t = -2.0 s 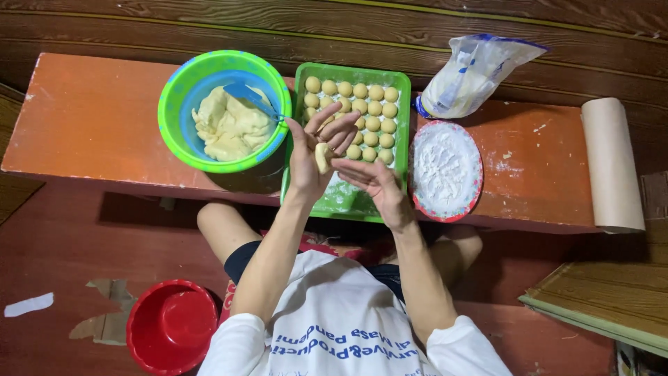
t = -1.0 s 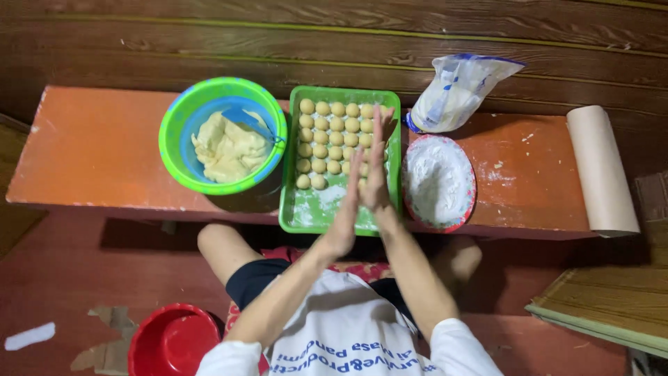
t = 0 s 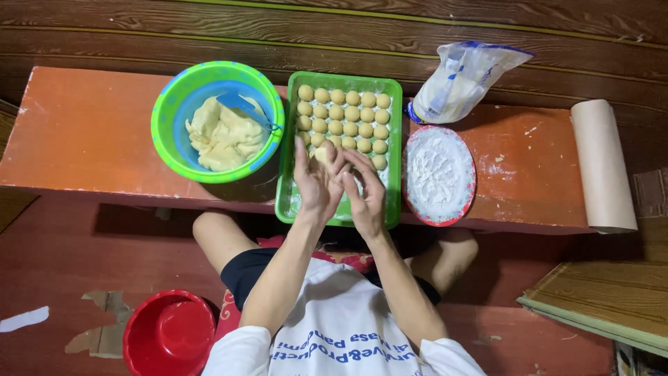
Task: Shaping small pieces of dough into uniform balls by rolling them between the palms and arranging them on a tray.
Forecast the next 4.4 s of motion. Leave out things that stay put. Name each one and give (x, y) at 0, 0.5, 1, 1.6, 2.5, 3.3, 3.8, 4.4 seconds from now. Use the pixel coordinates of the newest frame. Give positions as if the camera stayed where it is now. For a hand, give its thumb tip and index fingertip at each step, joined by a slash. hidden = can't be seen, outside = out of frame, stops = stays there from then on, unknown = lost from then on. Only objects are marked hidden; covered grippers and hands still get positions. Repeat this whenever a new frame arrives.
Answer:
small piece of pale dough: (322, 155) (347, 167) (366, 168) (383, 178) (380, 178) (355, 186) (343, 176) hidden
left hand: (293, 139)/(326, 163) (342, 164)/(342, 153) (234, 130)/(235, 124) (249, 136)/(237, 128) (327, 161)/(338, 153) (351, 158)/(360, 128) (345, 158)/(346, 142) (314, 157)/(353, 145)
right hand: (342, 175)/(349, 154) (342, 172)/(344, 154) (363, 170)/(364, 154) (396, 152)/(380, 160) (395, 156)/(365, 150) (360, 168)/(351, 131) (382, 154)/(396, 123) (353, 167)/(350, 143)

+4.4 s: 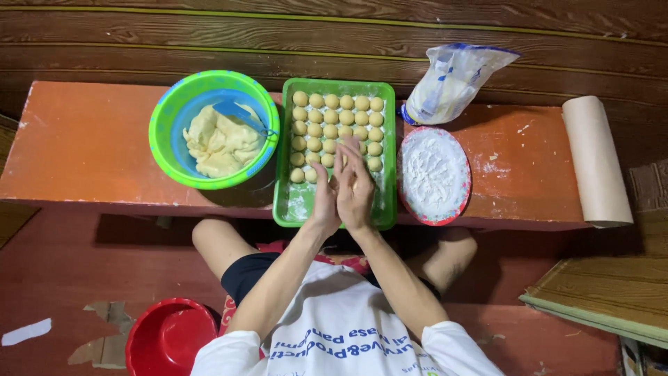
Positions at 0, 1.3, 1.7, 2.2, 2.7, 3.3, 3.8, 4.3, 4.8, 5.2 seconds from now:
small piece of pale dough: hidden (345, 197) (346, 180) (346, 162) (346, 168) (338, 167) (358, 169) (344, 176) (342, 175) (355, 180)
left hand: (304, 158)/(341, 146) (304, 158)/(333, 130) (341, 158)/(352, 139) (306, 152)/(328, 166) (342, 170)/(354, 159) (335, 164)/(347, 170) (329, 166)/(342, 169) (337, 174)/(338, 167) (349, 181)/(341, 166) (337, 184)/(337, 174)
right hand: (341, 166)/(337, 143) (353, 191)/(339, 110) (369, 143)/(370, 103) (365, 160)/(350, 153) (337, 176)/(340, 154) (345, 169)/(347, 147) (351, 171)/(354, 157) (352, 179)/(346, 166) stops

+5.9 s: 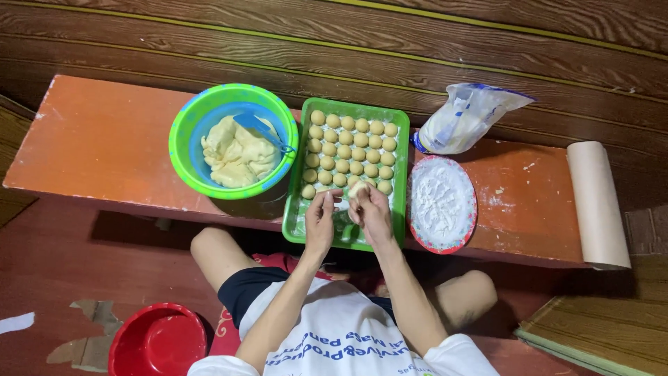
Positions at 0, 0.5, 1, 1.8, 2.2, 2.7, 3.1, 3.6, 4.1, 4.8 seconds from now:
small piece of pale dough: (357, 189) (356, 196) (354, 191) (361, 193) (354, 200) (359, 204) (350, 198) (353, 198) (356, 199) (363, 197)
right hand: (361, 184)/(353, 193) (346, 198)/(345, 181) (362, 187)/(352, 176) (359, 197)/(356, 183) (360, 193)/(355, 202) (354, 194)/(346, 195) (354, 193)/(347, 182) (359, 191)/(351, 187) stops

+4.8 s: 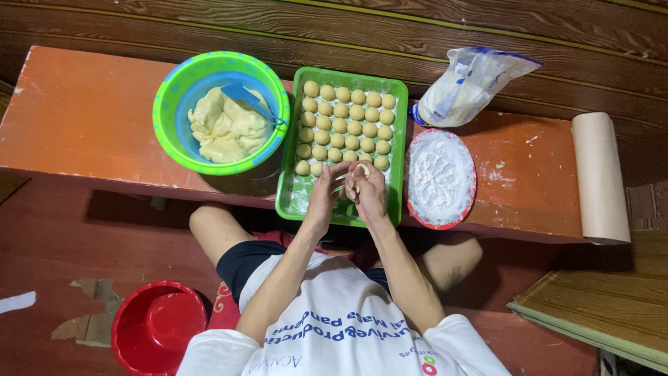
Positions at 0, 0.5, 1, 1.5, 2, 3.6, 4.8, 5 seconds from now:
small piece of pale dough: (361, 173) (354, 174) (332, 164) (337, 160) hidden hidden (372, 152) (336, 159)
left hand: (324, 162)/(350, 160) (325, 161)/(354, 159) (325, 159)/(337, 153) (311, 141)/(324, 126) (325, 141)/(330, 131) (316, 132)/(335, 115) (379, 203)/(364, 149) (352, 138)/(359, 116)
right hand: (356, 162)/(349, 165) (354, 171)/(351, 160) (345, 178)/(343, 148) (366, 174)/(339, 152) (338, 170)/(353, 145) (342, 196)/(331, 156) (389, 135)/(368, 104) (346, 188)/(327, 173)

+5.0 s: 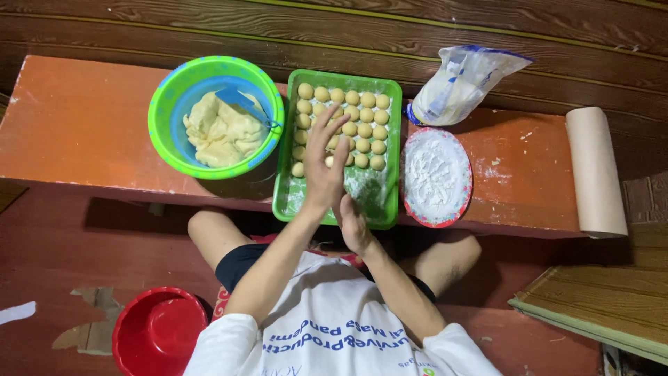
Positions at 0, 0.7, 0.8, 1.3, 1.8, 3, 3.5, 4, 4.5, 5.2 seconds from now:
small piece of pale dough: (330, 161) (348, 170) (351, 172) (365, 179) hidden (364, 180) (356, 167) (322, 164) (329, 163) (337, 170)
left hand: (345, 140)/(351, 117) (350, 144)/(345, 112) (367, 165)/(356, 127) (363, 174)/(373, 136) (344, 160)/(361, 168) (339, 162)/(352, 151) (357, 167)/(348, 131) (305, 129)/(301, 119) (333, 145)/(331, 137) (342, 158)/(340, 146)
right hand: (342, 190)/(323, 175) (340, 187)/(341, 167) (351, 177)/(358, 155) (387, 132)/(388, 103) (402, 146)/(385, 131) (394, 140)/(408, 104) (404, 141)/(383, 106) (336, 178)/(335, 166) (351, 166)/(347, 152) (336, 175)/(332, 172)

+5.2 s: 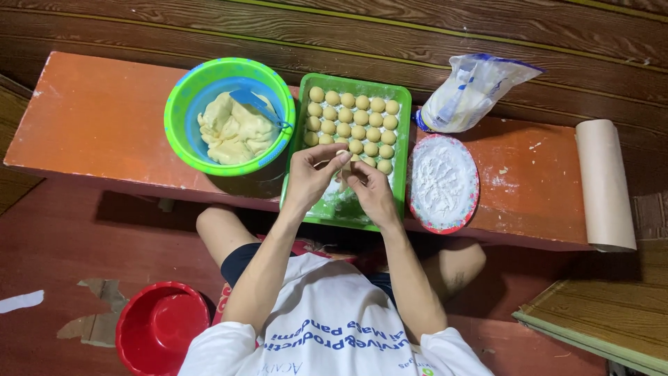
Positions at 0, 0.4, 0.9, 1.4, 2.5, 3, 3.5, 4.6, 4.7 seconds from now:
left hand: (347, 157)/(346, 146) (344, 161)/(351, 151) (342, 158)/(347, 145) (344, 164)/(347, 143) (342, 156)/(342, 137) (340, 148)/(337, 131) (345, 159)/(333, 118) (305, 133)/(322, 118) (307, 137)/(326, 124)
right hand: (341, 174)/(337, 171) (347, 166)/(338, 168) (333, 173)/(333, 169) (340, 176)/(339, 164) (341, 181)/(341, 168) (354, 183)/(346, 177) (351, 186)/(353, 168) (352, 201)/(350, 186) (352, 196)/(349, 186)

